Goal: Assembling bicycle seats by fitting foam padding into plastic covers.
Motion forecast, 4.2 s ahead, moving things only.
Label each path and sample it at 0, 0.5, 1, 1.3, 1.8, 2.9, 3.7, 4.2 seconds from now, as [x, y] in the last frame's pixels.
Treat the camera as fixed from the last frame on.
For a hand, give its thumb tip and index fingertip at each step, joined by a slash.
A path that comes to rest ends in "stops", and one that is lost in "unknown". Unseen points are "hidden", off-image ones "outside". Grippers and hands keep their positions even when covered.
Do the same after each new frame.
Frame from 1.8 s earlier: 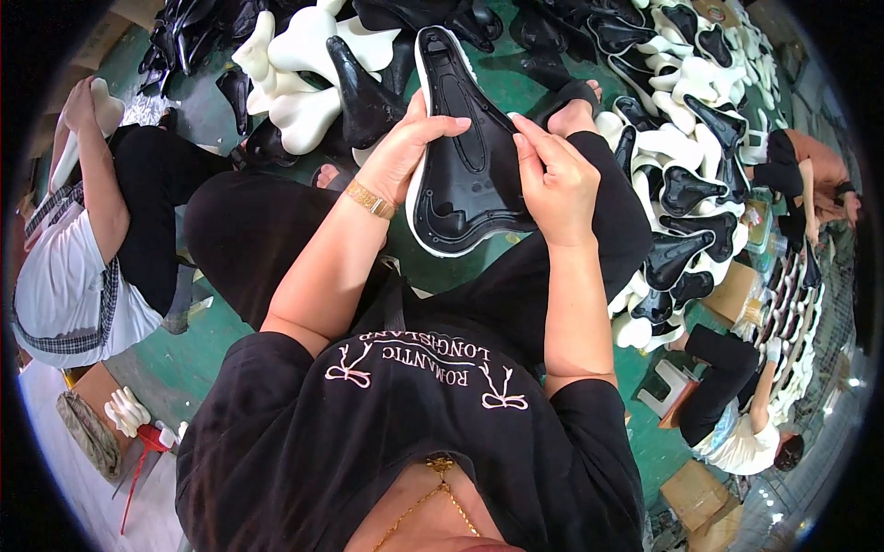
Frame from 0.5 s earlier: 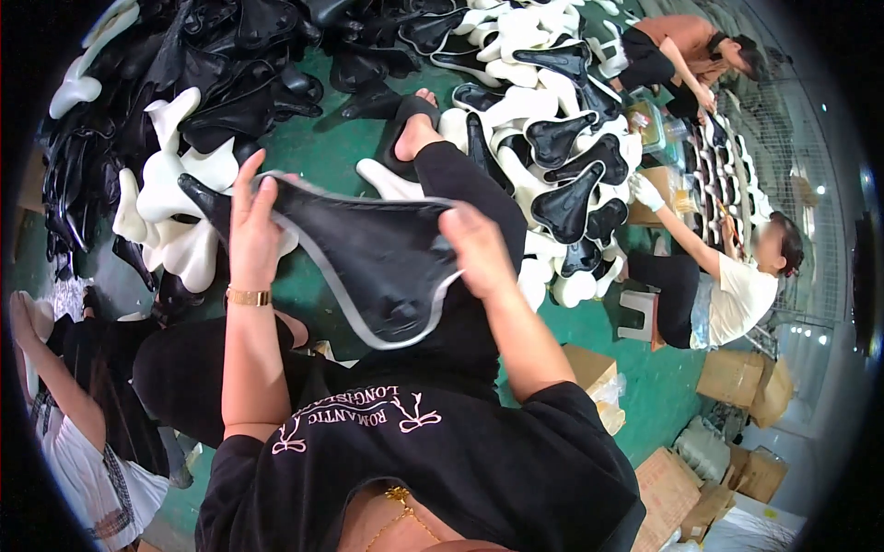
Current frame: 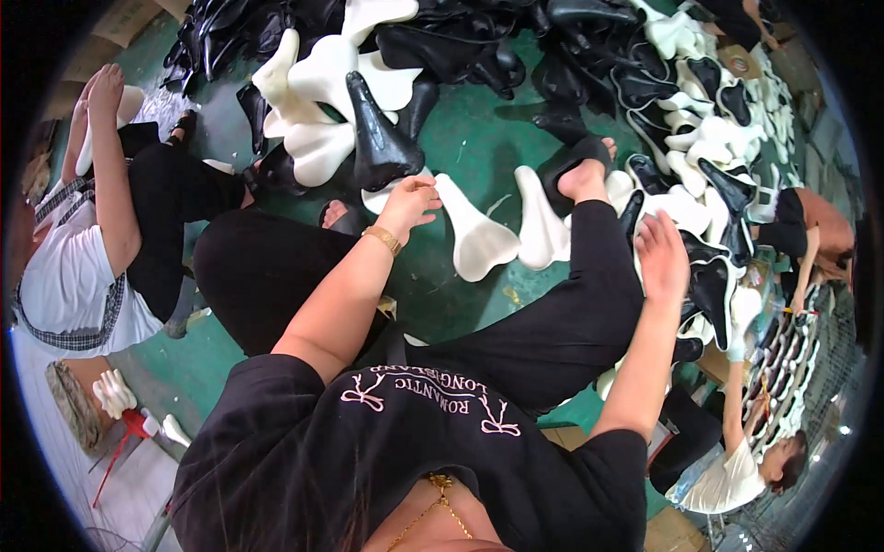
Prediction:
black plastic seat shell: [380, 141] [386, 142] [561, 90] [608, 172] [469, 268] [504, 232] [497, 242] hidden
white foam seat pad: [477, 237] [482, 244] [486, 249] [507, 215] [459, 231] [436, 245] [440, 259] hidden
left hand: [433, 190]/[435, 183] [434, 232]/[435, 232] [477, 226]/[458, 219] [500, 159]/[490, 157] [419, 130]/[462, 125] [457, 179]/[451, 145] [451, 160]/[475, 140] [431, 184]/[432, 184]
right hand: [665, 228]/[652, 212] [414, 146]/[417, 151] [651, 162]/[629, 146] [643, 234]/[632, 200] [499, 292]/[512, 242] [437, 280]/[452, 234] [506, 253]/[506, 233] [704, 359]/[701, 335]

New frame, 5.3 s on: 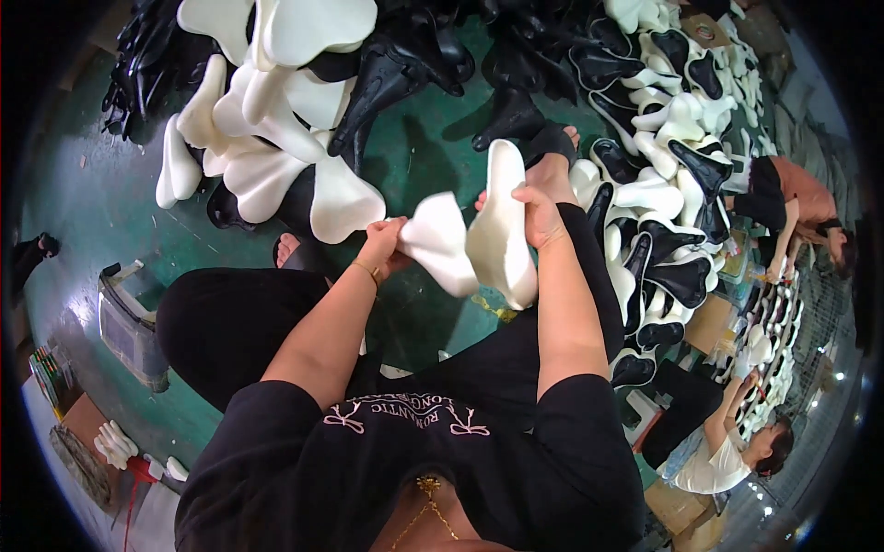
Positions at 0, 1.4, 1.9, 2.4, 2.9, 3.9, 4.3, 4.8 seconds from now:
white foam seat pad: [501, 235] [361, 240] [395, 301] [378, 270] [360, 324] [362, 323] [368, 312] [358, 317]
black plastic seat shell: [511, 117] [549, 247] [473, 208] [552, 245] [401, 297] [401, 301] [411, 282] [416, 302]
white foam seat pad: [439, 244] [408, 259] stops
left hand: [409, 215]/[395, 220] [439, 259]/[438, 215] [432, 259]/[414, 220] [323, 172]/[364, 170] [324, 181]/[385, 168] [400, 241]/[405, 221] [392, 232]/[402, 215] [338, 174]/[358, 158]
right hand: [517, 196]/[492, 181] [622, 259]/[595, 200] [469, 267]/[485, 230] [598, 263]/[601, 243] [478, 287]/[477, 269] [463, 257]/[463, 249] [467, 260]/[494, 220] [474, 293]/[471, 261]

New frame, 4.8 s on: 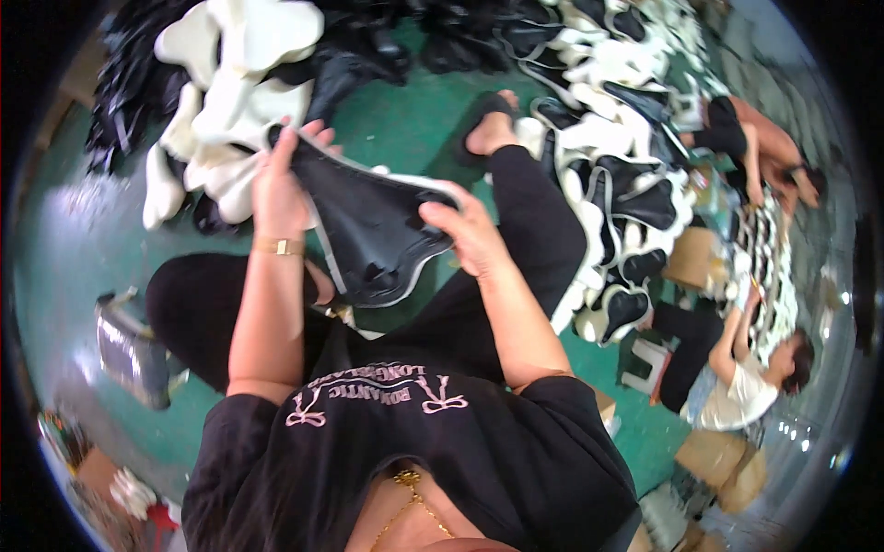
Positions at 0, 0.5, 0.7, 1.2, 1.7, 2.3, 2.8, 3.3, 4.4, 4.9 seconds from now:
white foam seat pad: [378, 236] [378, 236] [378, 236] [379, 241] [359, 222] [364, 194] [349, 182] [354, 200] [310, 165] [299, 159]
black plastic seat shell: hidden [338, 72] [338, 72] [338, 72] [333, 83] [439, 71] [340, 142] [320, 155] [342, 138] [339, 146]
left hand: [296, 132]/[311, 124] [355, 158]/[357, 156] [341, 178]/[341, 175] [374, 212]/[349, 211] [365, 180]/[342, 187] [339, 158]/[343, 162] [295, 134]/[329, 119] [292, 135]/[333, 120] [335, 140]/[363, 141] [339, 156]/[352, 154]
right hand: [424, 207]/[419, 187] [662, 233]/[643, 216] [571, 154]/[548, 142] [365, 237]/[373, 226] [371, 85]/[362, 93] [453, 101]/[475, 75] [402, 205]/[392, 168] [374, 209]/[363, 174] [333, 229]/[342, 179] [339, 220]/[338, 182]

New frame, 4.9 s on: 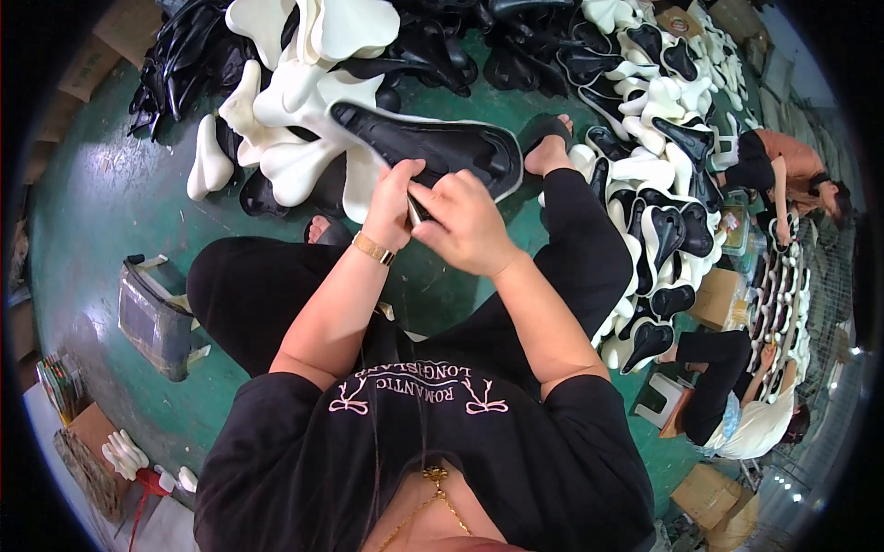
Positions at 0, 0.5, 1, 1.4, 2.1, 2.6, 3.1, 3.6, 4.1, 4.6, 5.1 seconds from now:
white foam seat pad: [380, 155] [405, 201] [423, 207] [584, 92] hidden hidden hidden hidden hidden hidden hidden
black plastic seat shell: [445, 152] [444, 165] [456, 172] [633, 97] hidden hidden hidden hidden hidden hidden hidden
white foam seat pad: [362, 182] [362, 182] [362, 182] [362, 182] [362, 182] [412, 147] [588, 0] [652, 9] outside outside outside
left hand: [415, 159]/[426, 159] [409, 153]/[428, 151] [416, 149]/[430, 156] [209, 190]/[207, 162] [266, 368]/[267, 366] [290, 347]/[291, 348] [263, 293]/[264, 300] [280, 211]/[278, 226] [332, 189]/[330, 202] [305, 231]/[301, 251] [278, 232]/[273, 258]
right hand: [420, 222]/[422, 185] [464, 220]/[465, 195] [479, 219]/[469, 213] [650, 127]/[623, 125] [461, 166]/[464, 158] [441, 158]/[434, 169] [621, 35]/[605, 37] [681, 43]/[673, 44] outside unknown

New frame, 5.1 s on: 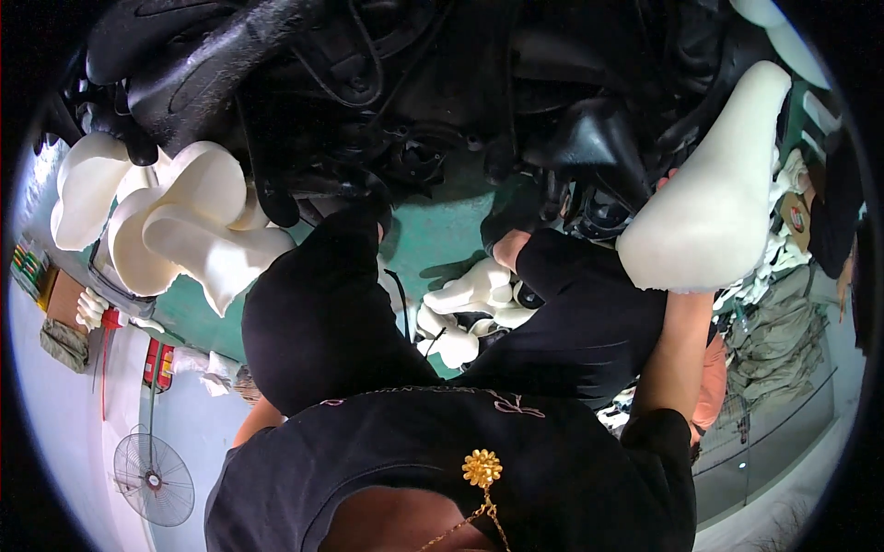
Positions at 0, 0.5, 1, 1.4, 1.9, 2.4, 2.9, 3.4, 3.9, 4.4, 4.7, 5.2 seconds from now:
white foam seat pad: [707, 200] [730, 167] [732, 213] [719, 383] [683, 412] [619, 466] [430, 352] [461, 251] [482, 233] [481, 231] [497, 230] [493, 227]
black plastic seat shell: hidden hidden hidden hidden hidden hidden hidden hidden hidden [763, 167] [763, 167] [757, 128]
left hand: [228, 392]/[226, 388] [248, 386]/[246, 382] [250, 363]/[246, 360] [222, 317]/[218, 312] [222, 316]/[217, 309] [215, 293]/[205, 279] [478, 459]/[505, 379] [490, 222]/[478, 170] [525, 186]/[512, 139] [536, 189]/[519, 135] [537, 192]/[520, 138] [542, 191]/[506, 121]
right hand: [730, 220]/[697, 177] [729, 167]/[694, 132] [742, 197]/[719, 157] [746, 331]/[739, 284] [692, 393]/[714, 348] [641, 410]/[657, 386] [550, 365]/[566, 353] [664, 189]/[656, 189] [687, 172]/[660, 160] [747, 189]/[741, 175] [704, 131]/[711, 145] [729, 113]/[738, 116]

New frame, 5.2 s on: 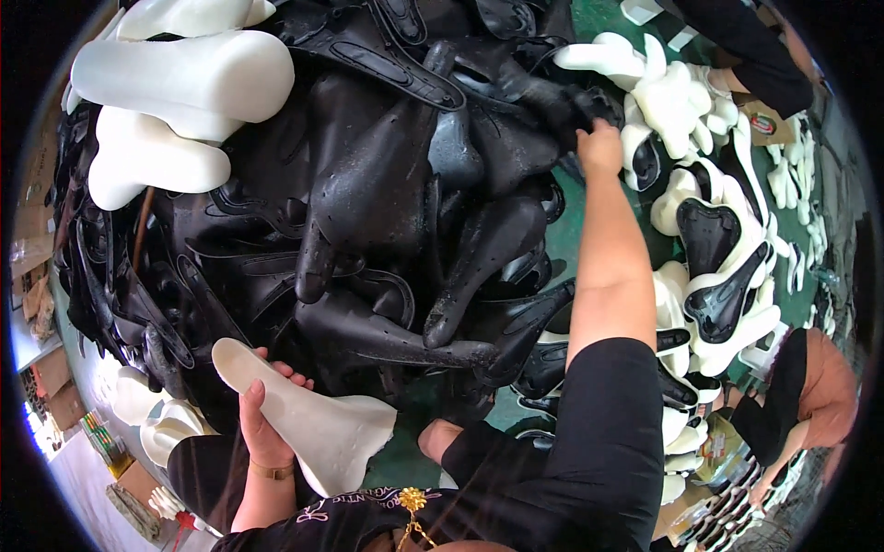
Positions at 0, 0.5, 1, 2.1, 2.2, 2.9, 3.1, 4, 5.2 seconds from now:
white foam seat pad: [315, 425] [319, 469] [345, 505] [316, 520] [315, 521] [314, 525] [315, 526] [312, 517] [508, 386]
black plastic seat shell: [577, 110] [517, 353] [321, 509] outside outside outside outside outside [513, 532]
left hand: [254, 384]/[261, 350] [245, 427]/[254, 383] [372, 517]/[377, 469] [225, 450]/[257, 429] [224, 453]/[258, 439] [220, 455]/[256, 453] [250, 476]/[280, 471] [304, 494]/[294, 459] [261, 449]/[274, 414]
right hand: [581, 135]/[594, 124] [579, 314]/[569, 297] [396, 409]/[396, 399] [362, 544]/[344, 546] [361, 541]/[343, 541] [354, 530]/[331, 535] [344, 525]/[320, 530] [329, 509]/[316, 506] [667, 420]/[624, 384]

